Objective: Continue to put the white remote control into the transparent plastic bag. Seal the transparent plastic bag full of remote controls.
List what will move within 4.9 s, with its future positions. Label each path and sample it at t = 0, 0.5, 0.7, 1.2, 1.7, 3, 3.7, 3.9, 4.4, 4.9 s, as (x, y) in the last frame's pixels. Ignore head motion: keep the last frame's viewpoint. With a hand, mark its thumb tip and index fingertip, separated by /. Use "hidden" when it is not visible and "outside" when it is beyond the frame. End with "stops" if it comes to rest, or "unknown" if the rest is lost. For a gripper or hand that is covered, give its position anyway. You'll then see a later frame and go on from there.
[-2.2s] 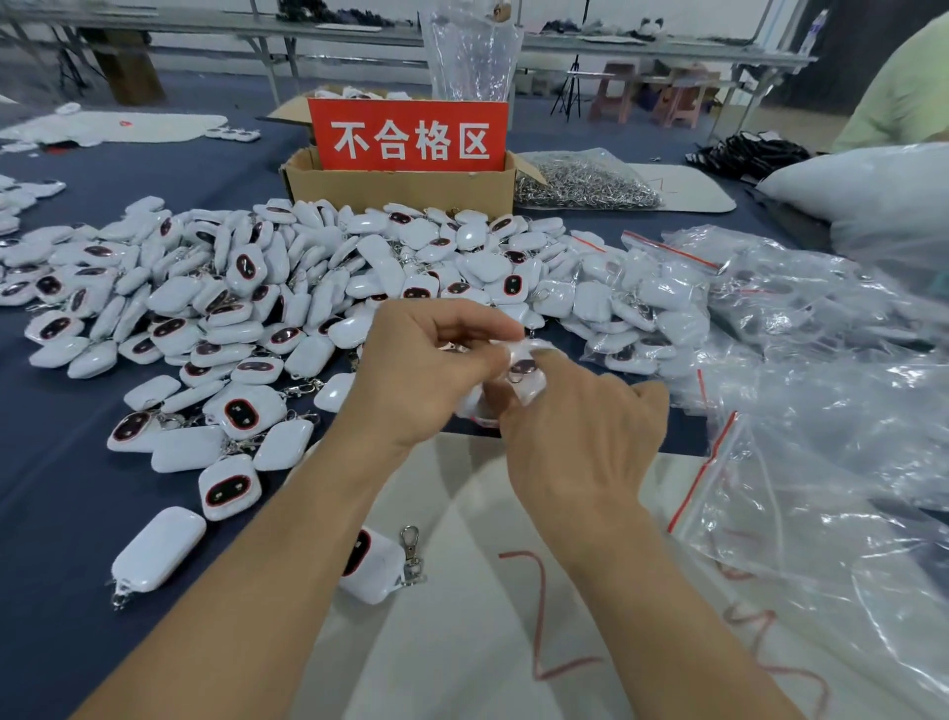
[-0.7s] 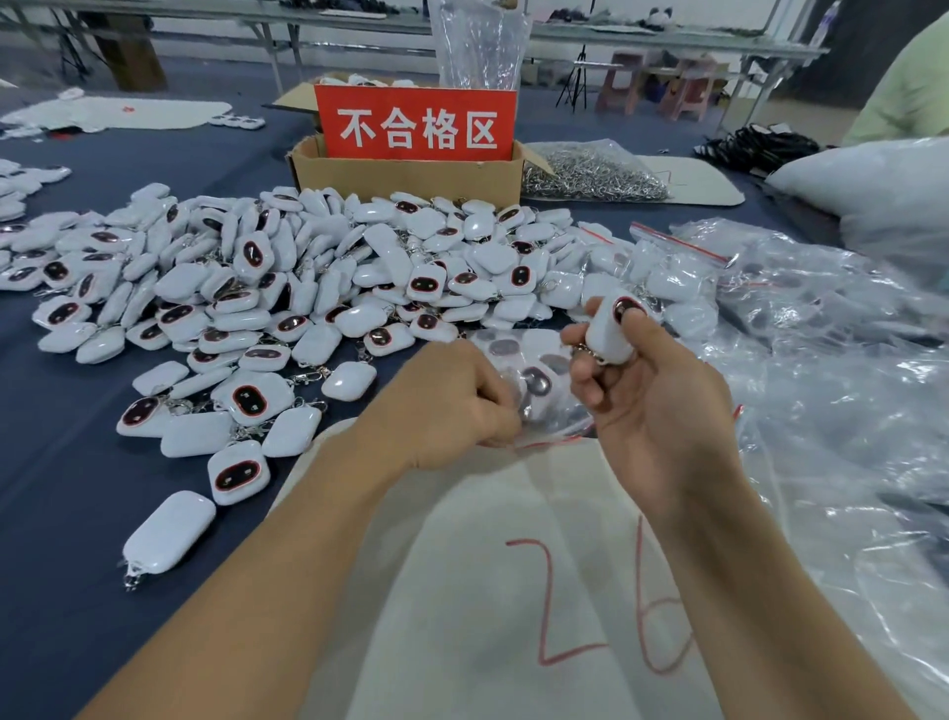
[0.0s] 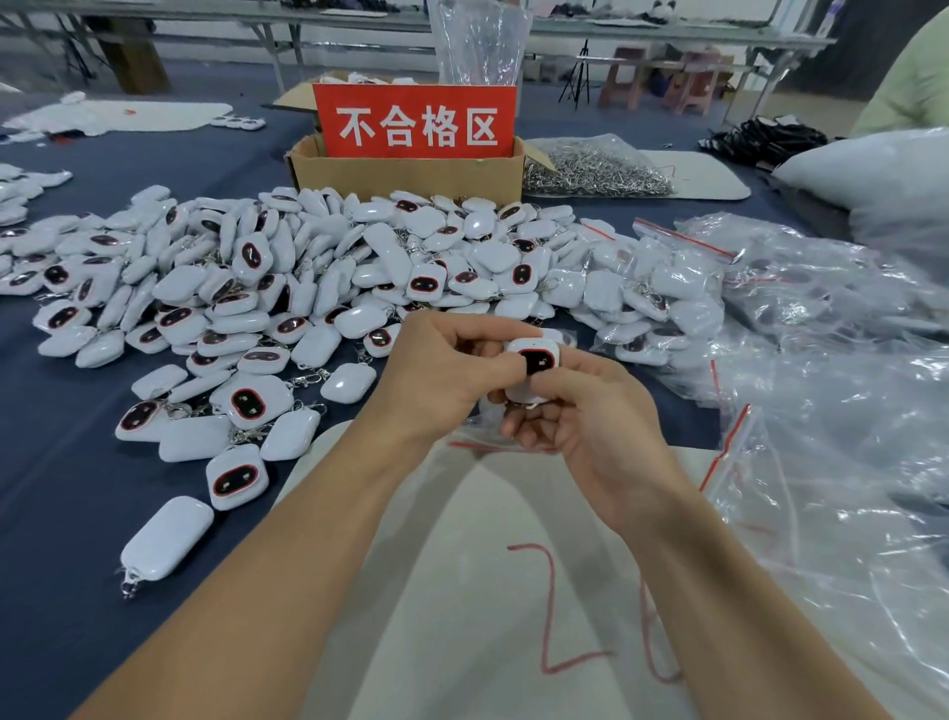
clear zip bag with red seal: (497, 416) (497, 416) (497, 416) (511, 392) (525, 386) (581, 330) (539, 409) (544, 411) stops
white keychain remote: (531, 368) (539, 360) (555, 352) (537, 377) (555, 383) hidden hidden hidden hidden hidden
left hand: (541, 363)/(543, 332) (509, 344)/(531, 328) (471, 355)/(501, 354) (502, 370)/(508, 363) (538, 410)/(559, 329) (502, 245)/(489, 213) (486, 324)/(477, 307) (492, 324)/(487, 323) (484, 329)/(486, 326) (511, 342)/(510, 328)
right hand: (520, 391)/(495, 380) (525, 388)/(509, 370) (545, 376)/(538, 346) (536, 374)/(538, 357) (530, 407)/(523, 356) (658, 201)/(668, 185) (578, 319)/(570, 327) (577, 325)/(575, 328) (575, 324)/(573, 335) (574, 341)/(581, 334)

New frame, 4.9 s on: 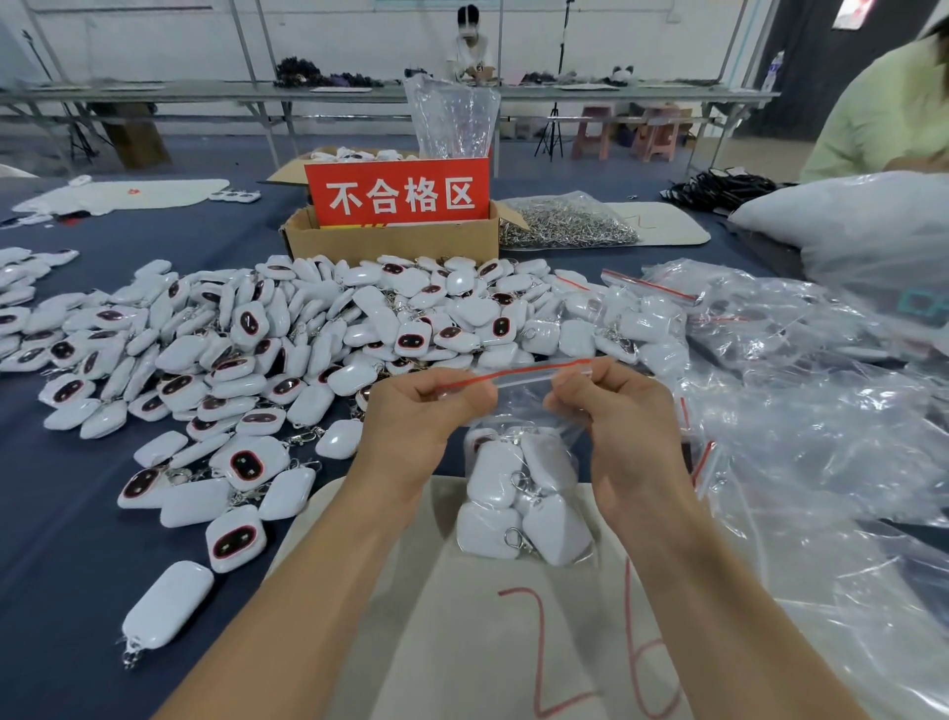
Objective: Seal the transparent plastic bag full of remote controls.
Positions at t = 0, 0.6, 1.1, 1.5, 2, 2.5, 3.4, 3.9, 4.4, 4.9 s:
clear zip bag with red seal: (522, 465) (519, 470) (514, 478) (514, 481) (513, 474) (514, 469) (517, 467) (522, 426) (562, 349) (606, 317)
left hand: (492, 394)/(490, 382) (487, 392)/(487, 382) (516, 401)/(506, 393) (501, 402)/(507, 395) (496, 396)/(496, 384) (486, 391)/(491, 377) (462, 370)/(481, 376) (480, 368)/(500, 385) (535, 389)/(548, 363) (546, 448)/(555, 421)
right hand: (550, 389)/(554, 384) (520, 395)/(522, 391) (508, 399)/(501, 394) (510, 403)/(503, 397) (522, 388)/(520, 398) (558, 372)/(537, 386) (576, 364)/(548, 382) (514, 411)/(507, 416) (553, 380)/(582, 327) (667, 432)/(646, 390)

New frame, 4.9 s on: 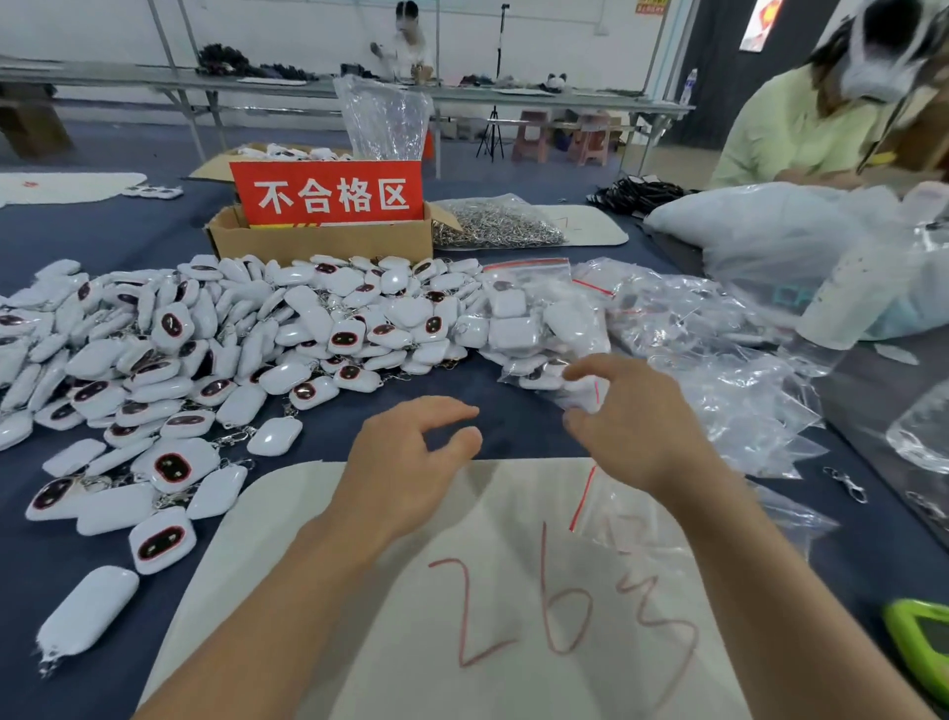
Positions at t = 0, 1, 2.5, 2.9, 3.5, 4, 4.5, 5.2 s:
clear zip bag with red seal: (697, 527) (458, 416) (437, 396) (411, 399) (291, 395) (282, 410) stops
white keychain remote: hidden hidden hidden hidden (427, 348) (427, 348) (440, 359) (457, 410)
left hand: (471, 431)/(479, 406) (465, 390)/(434, 330) (453, 422)/(425, 319) (369, 440)/(401, 317) (317, 413)/(341, 332) (439, 427)/(438, 396) (437, 461)/(446, 439) (461, 417)/(450, 418)
right hand: (577, 411)/(559, 374) (466, 390)/(451, 373) (495, 401)/(491, 393) (454, 454)/(400, 404) (469, 423)/(441, 384) (455, 366)/(435, 320) (443, 387)/(451, 364) (461, 428)/(446, 400)

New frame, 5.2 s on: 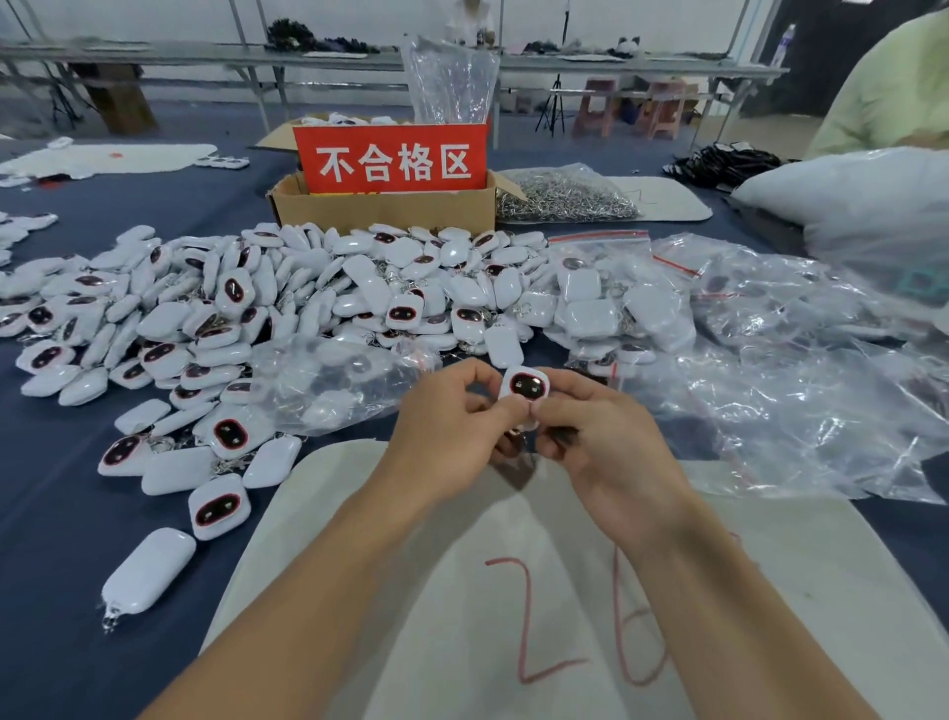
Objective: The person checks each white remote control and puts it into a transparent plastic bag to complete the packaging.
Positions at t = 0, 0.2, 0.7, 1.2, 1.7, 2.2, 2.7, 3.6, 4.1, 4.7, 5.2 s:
clear zip bag with red seal: (344, 383) (344, 383) (344, 383) (344, 383) (344, 383) (344, 383) (346, 392) (356, 316) (405, 378) (405, 391) (369, 397)
white keychain remote: (522, 395) (520, 398) (526, 409) (510, 401) (522, 404) (546, 379) (522, 393) hidden hidden hidden hidden
white keychain remote: (503, 346) (503, 346) (503, 346) (503, 346) (503, 346) (503, 346) (503, 346) (503, 346) (523, 363) (550, 386) (527, 394)
left hand: (526, 403)/(513, 403) (514, 394)/(516, 390) (516, 411)/(531, 394) (505, 402)/(513, 386) (517, 403)/(524, 389) (471, 361)/(495, 345) (414, 421)/(416, 300) (392, 300)/(277, 208) (428, 403)/(432, 290) (494, 432)/(514, 377) (520, 378)/(524, 361)
right hand: (524, 415)/(510, 383) (528, 411)/(511, 385) (533, 420)/(516, 395) (514, 425)/(502, 388) (519, 437)/(509, 387) (533, 385)/(511, 372) (525, 384)/(517, 385) (523, 396)/(514, 350) (502, 380)/(497, 365) (547, 406)/(542, 384) (525, 405)/(524, 378)

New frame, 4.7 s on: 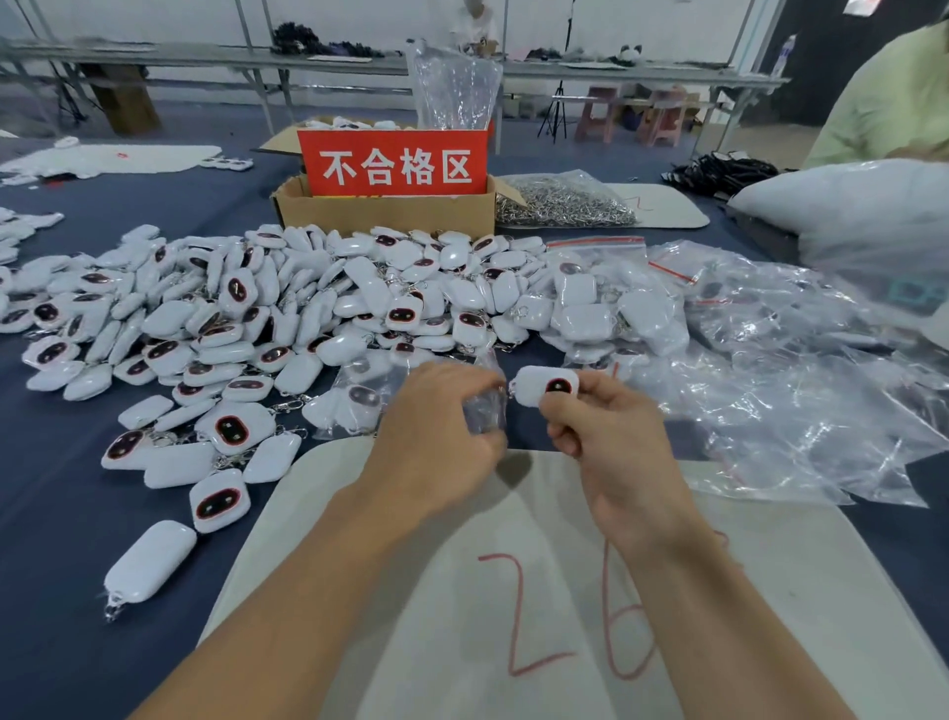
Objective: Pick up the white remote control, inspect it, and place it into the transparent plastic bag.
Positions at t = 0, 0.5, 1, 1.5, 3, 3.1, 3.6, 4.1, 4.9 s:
clear zip bag with red seal: (403, 390) (367, 395) (367, 395) (367, 395) (367, 395) (367, 395) (415, 394) (449, 387) (370, 311)
white keychain remote: (544, 387) (521, 395) (519, 402) (507, 407) (509, 377) (504, 373) (560, 377) (505, 394) hidden
left hand: (490, 432)/(509, 378) (515, 380)/(519, 363) (515, 393)/(524, 376) (513, 392)/(517, 375) (496, 358)/(504, 350) (493, 356)/(499, 346) (502, 447)/(494, 334) (477, 426)/(491, 310) (379, 286)/(342, 239)
right hand: (541, 407)/(537, 385) (520, 406)/(519, 379) (524, 408)/(519, 385) (513, 411)/(508, 387) (527, 384)/(512, 388) (501, 396)/(512, 357) (576, 365)/(552, 383) (522, 415)/(498, 386) (540, 381)/(527, 372)

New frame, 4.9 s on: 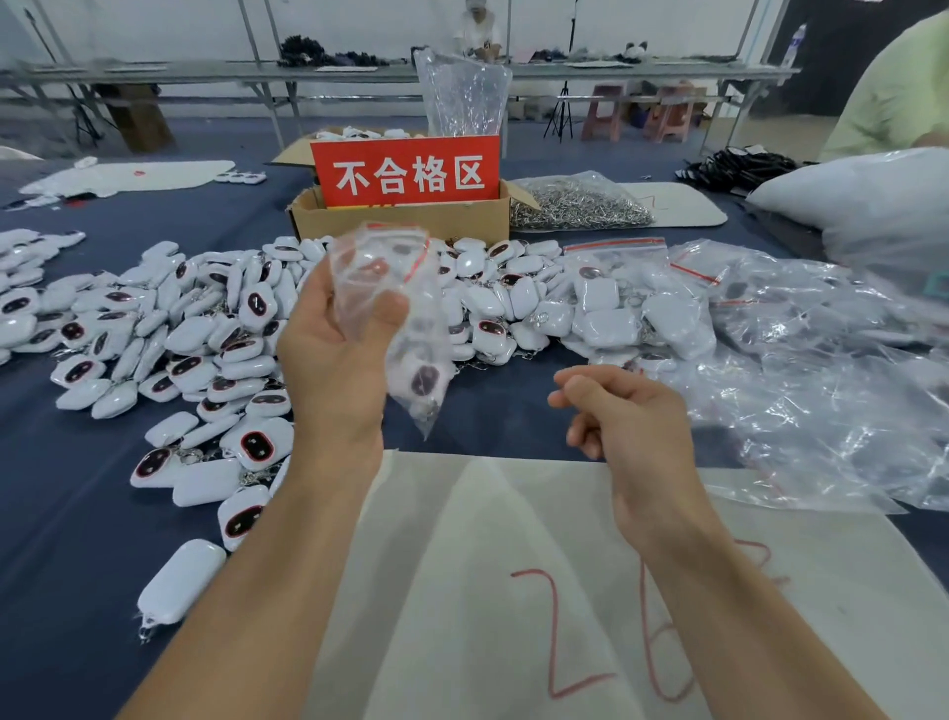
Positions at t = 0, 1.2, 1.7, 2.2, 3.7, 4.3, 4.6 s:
clear zip bag with red seal: (394, 324) (377, 347) (371, 375) stops
white keychain remote: hidden hidden hidden (470, 409) (536, 415) (532, 413) (538, 403)
white keychain remote: hidden hidden (579, 413) (570, 399) (555, 375) (555, 375) hidden
left hand: (403, 298)/(364, 252) (356, 385)/(322, 309) (480, 403)/(491, 395) (467, 384)/(462, 389) (524, 414)/(544, 385) (534, 405)/(540, 382) (532, 399)/(542, 374)
right hand: (568, 390)/(555, 382) (451, 372)/(453, 342) (543, 439)/(548, 369) (577, 416)/(544, 375) (544, 422)/(517, 402) (530, 446)/(511, 404) (531, 419)/(527, 382)

